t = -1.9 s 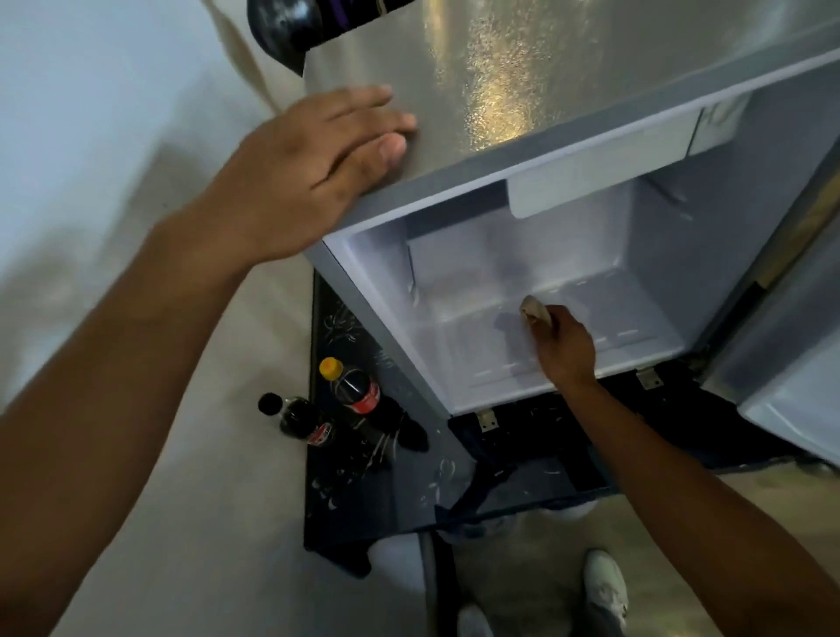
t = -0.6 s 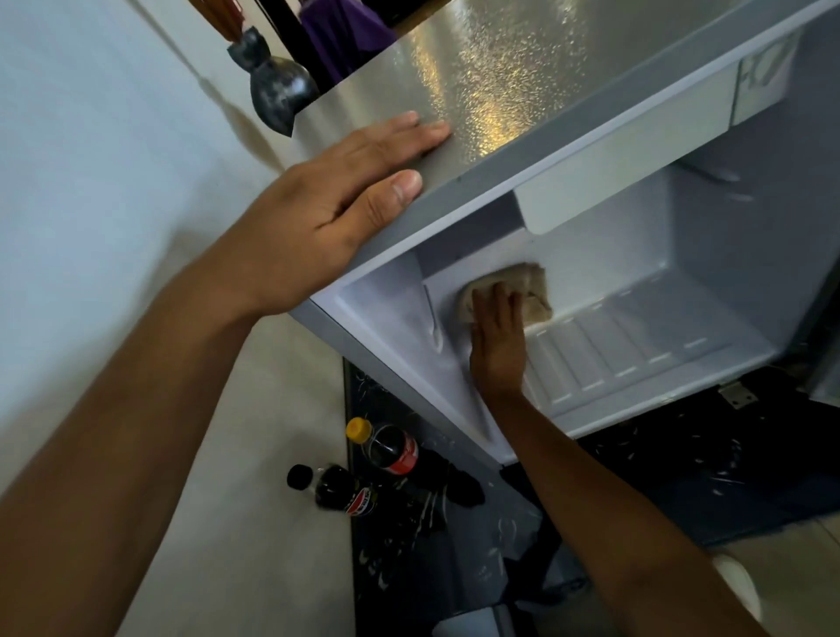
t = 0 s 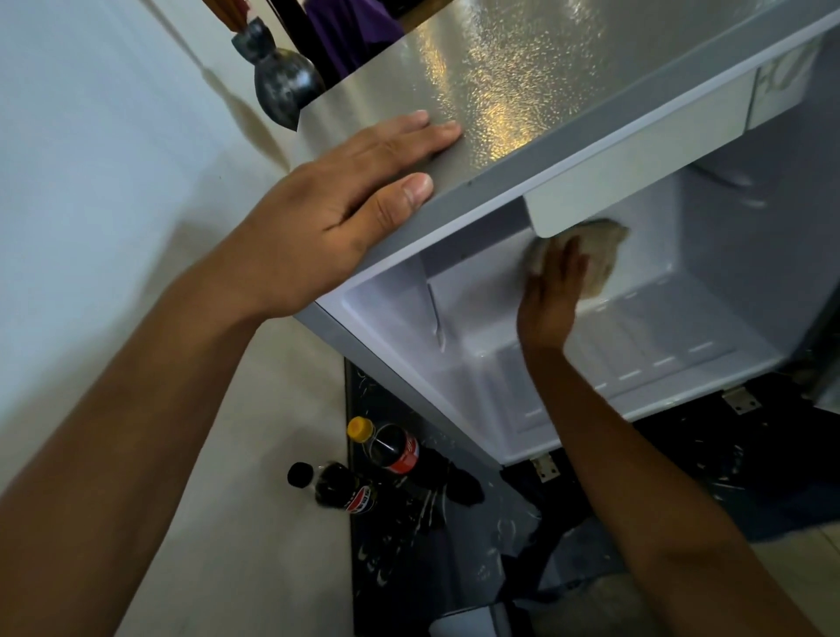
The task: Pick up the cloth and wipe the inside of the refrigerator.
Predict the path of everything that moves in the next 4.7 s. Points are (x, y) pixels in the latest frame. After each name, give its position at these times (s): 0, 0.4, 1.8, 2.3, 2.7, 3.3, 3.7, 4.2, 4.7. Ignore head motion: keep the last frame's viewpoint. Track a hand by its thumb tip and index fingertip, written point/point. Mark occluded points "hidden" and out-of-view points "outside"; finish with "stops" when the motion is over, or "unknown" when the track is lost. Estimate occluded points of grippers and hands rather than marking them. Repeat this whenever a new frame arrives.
beige cloth: (581, 255) (491, 293) (592, 251) (505, 247) (525, 283) (651, 209) (583, 244) (521, 331) (524, 519)
left hand: (414, 175)/(447, 119) (416, 174)/(448, 119) (419, 179)/(449, 123) (417, 177)/(448, 125) (414, 178)/(442, 127) (415, 176)/(447, 122) (416, 176)/(447, 119) (410, 189)/(416, 151) (457, 440)/(434, 311)
right hand: (538, 275)/(556, 247) (479, 338)/(457, 317) (549, 273)/(566, 239) (471, 287)/(456, 265) (500, 315)/(493, 283) (617, 226)/(647, 196) (548, 279)/(554, 239) (539, 311)/(525, 289) (553, 434)/(513, 425)

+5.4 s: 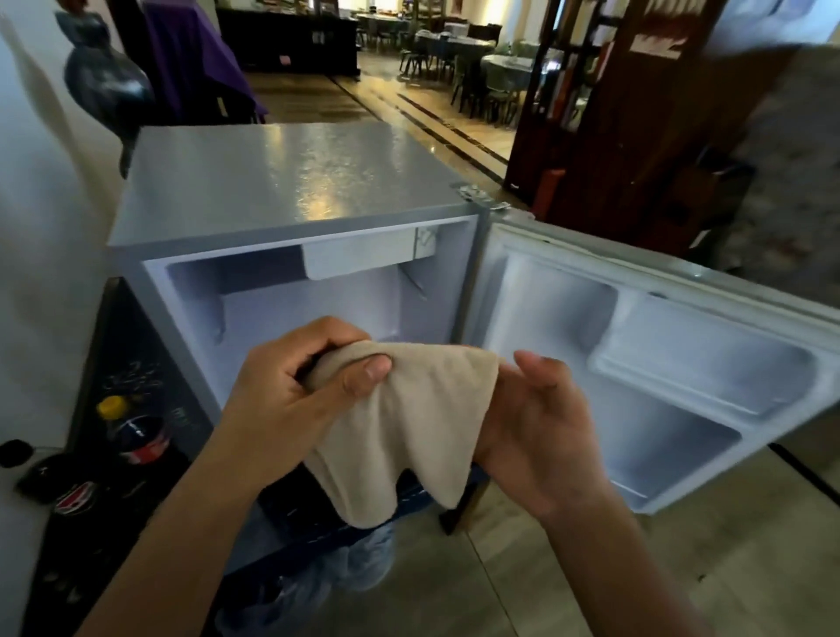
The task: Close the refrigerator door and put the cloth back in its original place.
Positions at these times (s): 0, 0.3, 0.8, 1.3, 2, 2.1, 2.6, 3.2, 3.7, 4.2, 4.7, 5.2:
beige cloth: (400, 420) (477, 481) outside outside outside outside outside outside outside outside outside (774, 572)
gray mini refrigerator door: (643, 361) (643, 361) (643, 361) (643, 361) (615, 408) (608, 420) (502, 468) (381, 385) (370, 330) (355, 334) stops
left hand: (380, 363)/(374, 361) (462, 462)/(473, 428) outside/(655, 626) outside outside/(698, 609) outside/(670, 604) outside outside outside (48, 605)/(30, 594) (284, 602)/(291, 572) (762, 537)/(789, 516)
right hand: (497, 344)/(437, 350) (525, 463)/(520, 441) outside outside outside outside outside/(582, 490) (171, 415)/(198, 334) (148, 323)/(170, 251) (135, 327)/(154, 250) (329, 611)/(339, 568) (826, 539)/(809, 511)

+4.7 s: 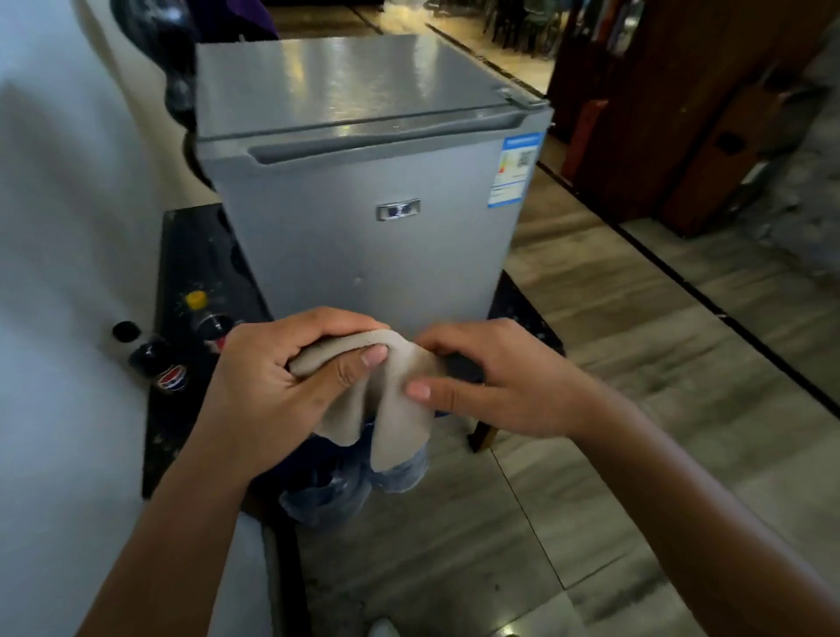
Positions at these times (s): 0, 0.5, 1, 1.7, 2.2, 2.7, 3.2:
beige cloth: (378, 391) (761, 370) outside (685, 231) (582, 265) (533, 301) (522, 307)
left hand: (381, 347)/(387, 322) (753, 336)/(777, 317) (835, 319)/outside (649, 225)/(657, 214) (558, 274)/(567, 255) (513, 294)/(507, 295) (515, 312)/(496, 303)
right hand: (406, 377)/(408, 364) (813, 352)/(802, 335) outside (721, 220)/(720, 209) (599, 260)/(597, 253) (538, 287)/(537, 281) (530, 297)/(519, 283)

